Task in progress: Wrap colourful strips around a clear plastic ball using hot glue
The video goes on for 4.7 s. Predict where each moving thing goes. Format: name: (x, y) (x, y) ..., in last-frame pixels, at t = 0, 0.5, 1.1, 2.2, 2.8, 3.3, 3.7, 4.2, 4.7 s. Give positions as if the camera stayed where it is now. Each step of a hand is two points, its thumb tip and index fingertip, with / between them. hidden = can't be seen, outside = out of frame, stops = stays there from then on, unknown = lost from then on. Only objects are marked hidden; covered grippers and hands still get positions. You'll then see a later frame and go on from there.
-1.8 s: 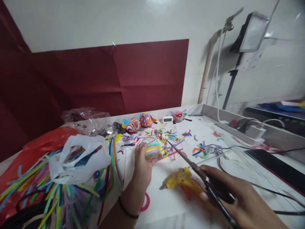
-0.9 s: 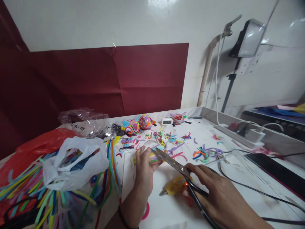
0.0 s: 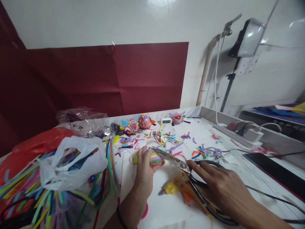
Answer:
clear plastic ball wrapped with colourful strips: (153, 158) (154, 158) (155, 153) (157, 150) (159, 150) (158, 151) (158, 151) (154, 151) (153, 152)
large black-handled scissors: (190, 172) (190, 170) (196, 167) (236, 146) (228, 141) (231, 145) stops
yellow hot glue gun: (180, 184) (180, 184) (180, 184) (180, 184) (180, 184) (180, 184) (182, 181) (187, 174) (200, 152)
left hand: (151, 147)/(148, 147) (151, 147)/(149, 147) (150, 147)/(146, 145) (156, 147)/(149, 140) (157, 146)/(150, 138) (156, 147)/(151, 139) (157, 148)/(150, 138) (150, 147)/(145, 140) (151, 147)/(145, 139)
right hand: (198, 175)/(188, 162) (196, 171)/(187, 160) (192, 168)/(186, 166) (233, 148)/(233, 145) (224, 142)/(222, 138) (221, 166)/(215, 164) (195, 198)/(197, 195) (198, 188)/(200, 189) (201, 167)/(195, 164)

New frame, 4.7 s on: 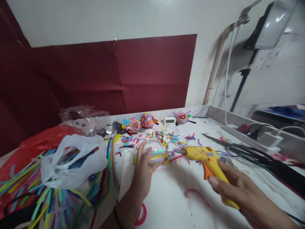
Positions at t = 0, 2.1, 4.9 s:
yellow hot glue gun: (206, 157) (198, 169) (197, 171)
left hand: (151, 149)/(145, 140) (156, 153)/(149, 142) (153, 152)/(148, 142)
right hand: (207, 176)/(200, 171) (192, 183)/(188, 175) (200, 180)/(192, 178)

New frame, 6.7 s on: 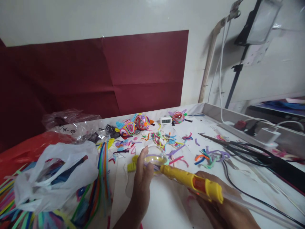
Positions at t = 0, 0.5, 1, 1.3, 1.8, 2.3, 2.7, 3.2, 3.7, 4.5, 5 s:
yellow hot glue gun: hidden (195, 182) (201, 182) (202, 181) (205, 168) (188, 189) (191, 209) stops

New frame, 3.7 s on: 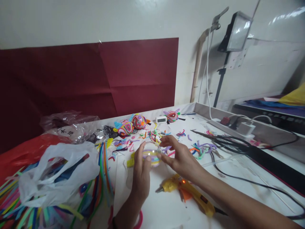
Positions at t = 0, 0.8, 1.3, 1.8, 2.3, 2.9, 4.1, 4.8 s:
clear plastic ball wrapped with colourful strips: (151, 155) (150, 156) (149, 156) (148, 157) (148, 157) (148, 157) (149, 157) (140, 155)
left hand: (147, 155)/(144, 143) (152, 158)/(144, 144) (152, 159)/(141, 142) (152, 158)/(139, 143) (152, 160)/(140, 143) (152, 160)/(139, 143) (153, 161)/(138, 144) (139, 154)/(129, 144)
right hand: (159, 154)/(160, 142) (160, 156)/(159, 142) (159, 156)/(159, 143) (158, 157)/(158, 142) (159, 157)/(159, 143) (160, 157)/(160, 142) (161, 156)/(159, 143) (186, 201)/(177, 204)

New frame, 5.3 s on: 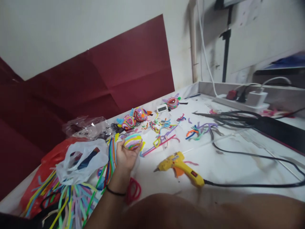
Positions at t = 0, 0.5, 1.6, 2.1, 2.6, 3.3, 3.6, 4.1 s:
clear plastic ball wrapped with colourful strips: (133, 144) (134, 142) (135, 143) (133, 143) (134, 136) (172, 172) (177, 174) (170, 173)
left hand: (126, 139)/(128, 137) (129, 140)/(127, 136) (130, 142)/(127, 138) (126, 140)/(129, 138) (138, 140)/(125, 122) (162, 189)/(176, 150) (170, 199)/(180, 150) (152, 194)/(133, 144)

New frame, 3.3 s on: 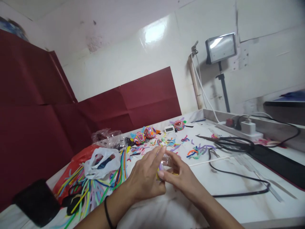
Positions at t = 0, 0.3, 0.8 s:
left hand: (158, 179)/(165, 148) (162, 183)/(168, 150) (151, 174)/(143, 147)
right hand: (159, 172)/(161, 151) (160, 176)/(164, 152) (161, 180)/(167, 152)

